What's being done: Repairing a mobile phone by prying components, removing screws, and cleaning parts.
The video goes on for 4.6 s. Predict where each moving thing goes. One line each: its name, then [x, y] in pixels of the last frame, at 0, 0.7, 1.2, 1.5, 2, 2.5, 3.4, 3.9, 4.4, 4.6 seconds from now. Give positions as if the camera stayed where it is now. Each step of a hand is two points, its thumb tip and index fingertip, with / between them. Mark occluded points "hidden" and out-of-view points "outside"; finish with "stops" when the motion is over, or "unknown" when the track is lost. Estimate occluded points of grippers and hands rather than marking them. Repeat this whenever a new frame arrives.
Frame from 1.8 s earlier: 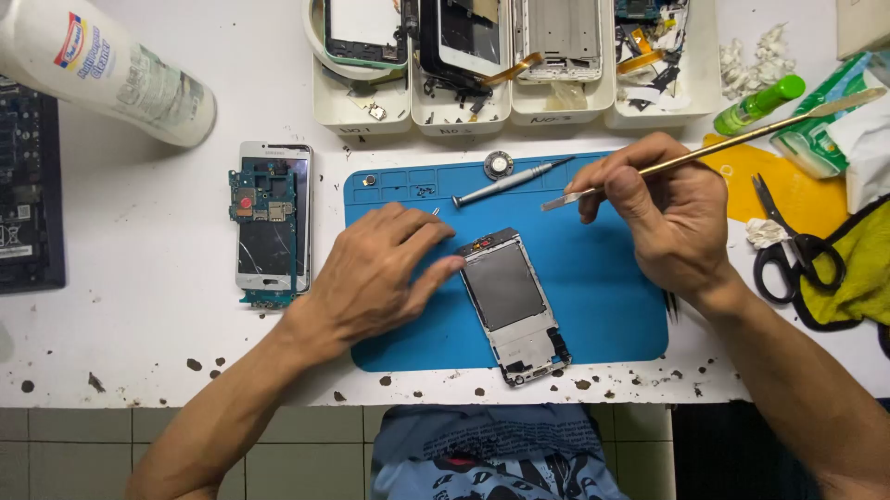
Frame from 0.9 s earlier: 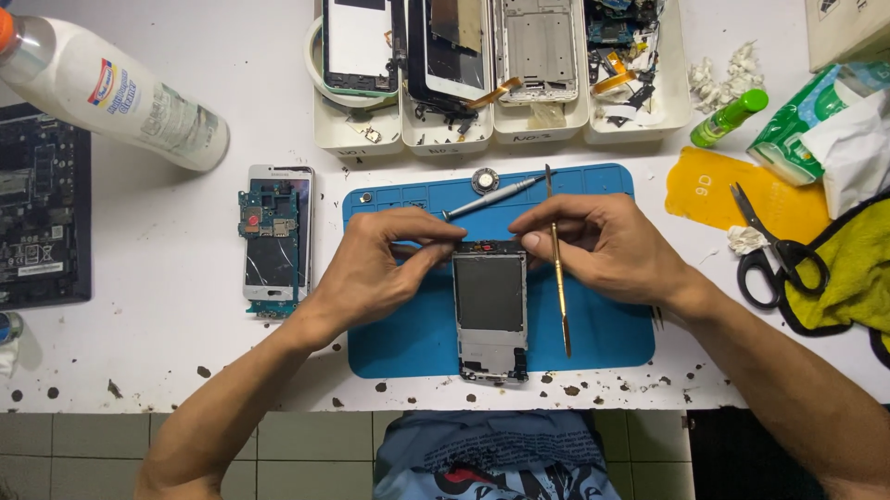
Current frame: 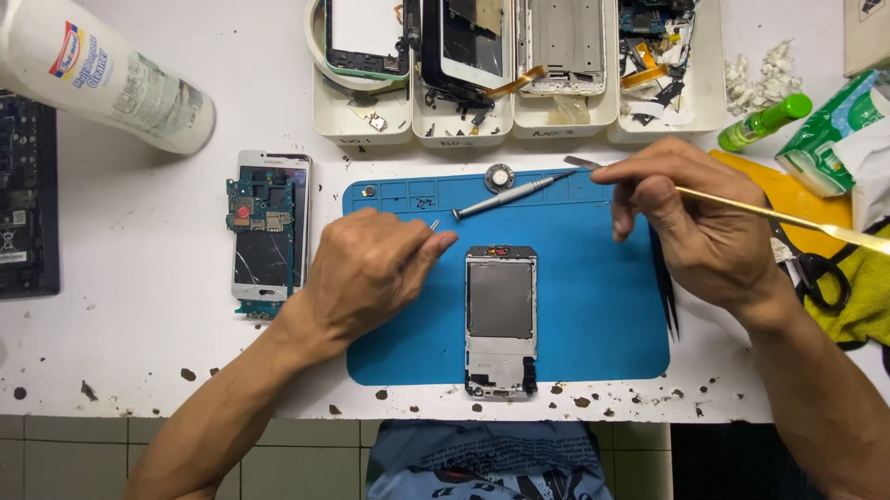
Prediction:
gold metal pry tool: [737, 206] [664, 237] [671, 249] [660, 242] [637, 208] [591, 270] [610, 258] [618, 253] [616, 259] [614, 260]
left hand: [452, 243]/[413, 266] [474, 275]/[488, 256] [434, 261]/[482, 255] [461, 264]/[464, 253] [488, 330]/[489, 276] [486, 327]/[491, 269] [483, 322]/[523, 268] [483, 323]/[523, 264] [484, 322]/[518, 261] [483, 322]/[516, 260]
right hand: [643, 190]/[599, 182] [598, 249]/[574, 229] [699, 228]/[600, 248] [699, 387]/[608, 202] [641, 225]/[637, 206] [570, 279]/[532, 253] [579, 283]/[527, 249] [578, 271]/[530, 244] [582, 275]/[527, 249] [581, 272]/[524, 251]

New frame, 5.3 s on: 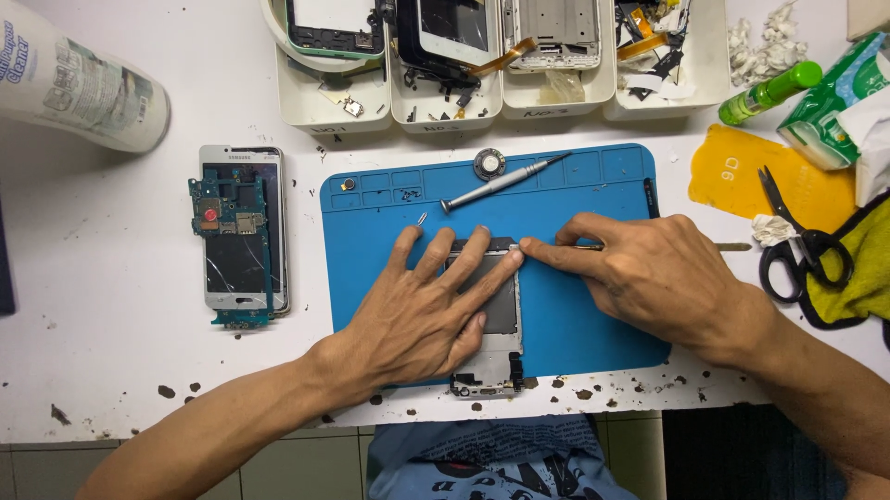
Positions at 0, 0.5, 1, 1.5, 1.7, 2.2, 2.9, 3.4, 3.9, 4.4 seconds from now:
right hand: [585, 259]/[527, 240] [583, 260]/[528, 241] [577, 260]/[527, 239] [578, 261]/[522, 239] [584, 260]/[529, 239] [581, 261]/[528, 240] [571, 260]/[522, 239] [569, 262]/[520, 239] [574, 262]/[513, 237] [558, 259]/[514, 234]

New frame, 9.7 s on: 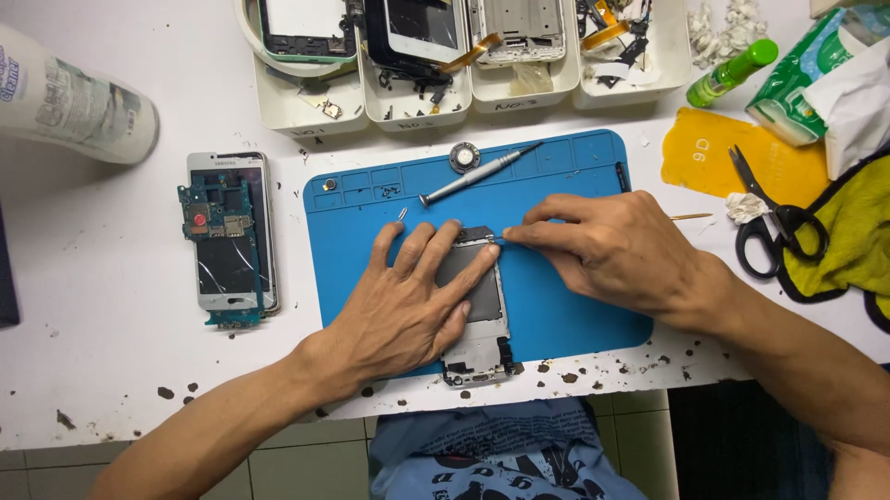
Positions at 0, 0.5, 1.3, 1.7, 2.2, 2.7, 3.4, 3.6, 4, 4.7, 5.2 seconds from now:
gold metal pry tool: [599, 226] [595, 231] [604, 248] [601, 247] [605, 247] [597, 254] [601, 252] [595, 250] [601, 247] [607, 230] [595, 236]

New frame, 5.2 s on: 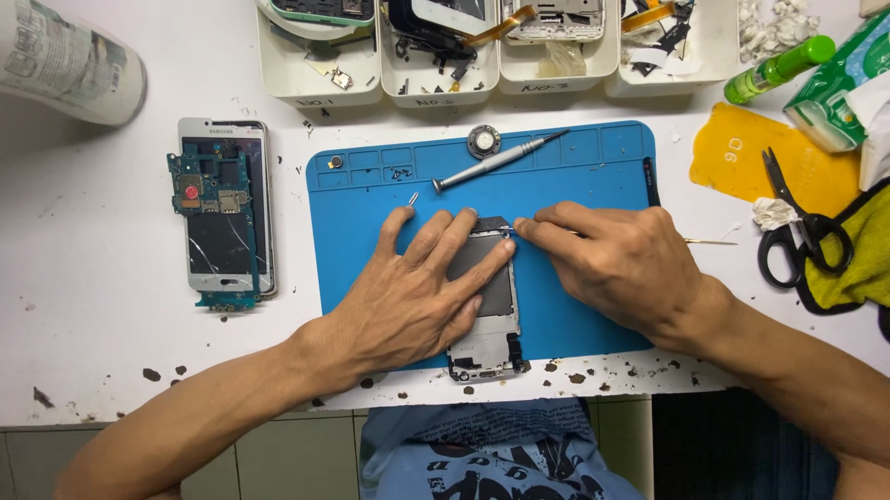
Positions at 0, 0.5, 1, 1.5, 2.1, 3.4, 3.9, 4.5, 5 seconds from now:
gold metal pry tool: [617, 236] [630, 236] [622, 239] [608, 228] [620, 261] [612, 235] [588, 235] [559, 232] [554, 230]
left hand: [480, 298]/[508, 244] [479, 298]/[508, 244] [479, 298]/[510, 243] [477, 302]/[507, 248] [475, 285]/[455, 282] [481, 311]/[454, 251] [480, 310]/[453, 252] [478, 310]/[462, 262] [478, 318]/[452, 264]
right hand: [546, 229]/[522, 224] [544, 243]/[524, 227] [531, 240]/[523, 228] [529, 243]/[521, 225] [539, 269]/[523, 260] [527, 238]/[509, 227] [518, 241]/[493, 225] [486, 244]/[472, 227] [480, 241]/[466, 227]

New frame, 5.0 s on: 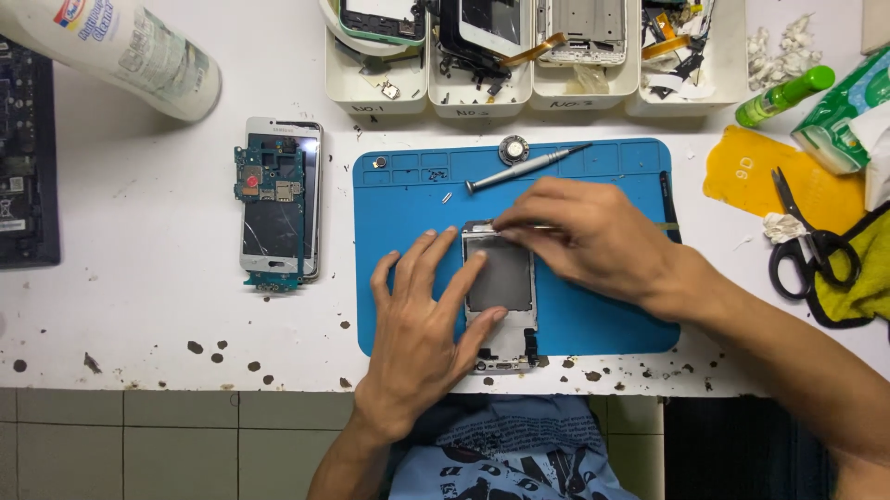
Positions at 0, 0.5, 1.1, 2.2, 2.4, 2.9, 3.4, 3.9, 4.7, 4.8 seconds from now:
gold metal pry tool: [577, 229] [649, 216] [621, 257] [638, 242] [641, 238] [646, 228] [648, 233] [635, 236] stops
left hand: [502, 310]/[481, 258] [423, 297]/[406, 279] [489, 317]/[489, 246] [517, 309]/[518, 228] [519, 307]/[517, 228] [488, 241]/[485, 243] [514, 307]/[529, 249] [514, 308]/[532, 243] [513, 305]/[536, 234] [513, 305]/[538, 234]
right hand: [509, 237]/[496, 223] [559, 229]/[598, 228] [524, 297]/[516, 223] [564, 268]/[535, 236] [569, 270]/[542, 231] [590, 240]/[558, 199] [574, 239]/[564, 219] [573, 240]/[555, 215] [568, 248]/[549, 217] [570, 251]/[547, 220]

